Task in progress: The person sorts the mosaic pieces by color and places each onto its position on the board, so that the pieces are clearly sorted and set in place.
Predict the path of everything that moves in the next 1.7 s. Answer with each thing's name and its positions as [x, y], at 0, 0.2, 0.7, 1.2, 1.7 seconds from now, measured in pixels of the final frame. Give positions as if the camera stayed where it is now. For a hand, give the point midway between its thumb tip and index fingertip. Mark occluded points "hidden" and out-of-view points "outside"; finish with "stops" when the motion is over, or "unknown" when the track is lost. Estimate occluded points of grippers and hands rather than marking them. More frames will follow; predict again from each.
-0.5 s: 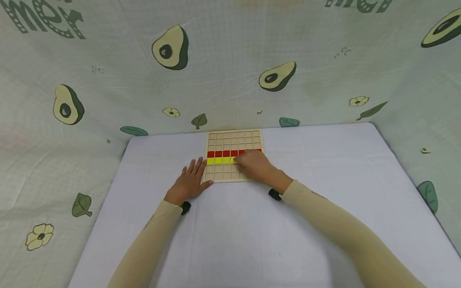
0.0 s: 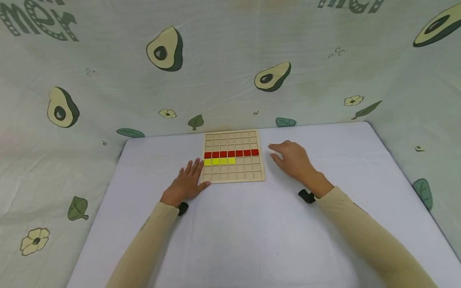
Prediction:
right hand: [272, 152] [295, 149] [332, 152] [342, 153] [346, 155]

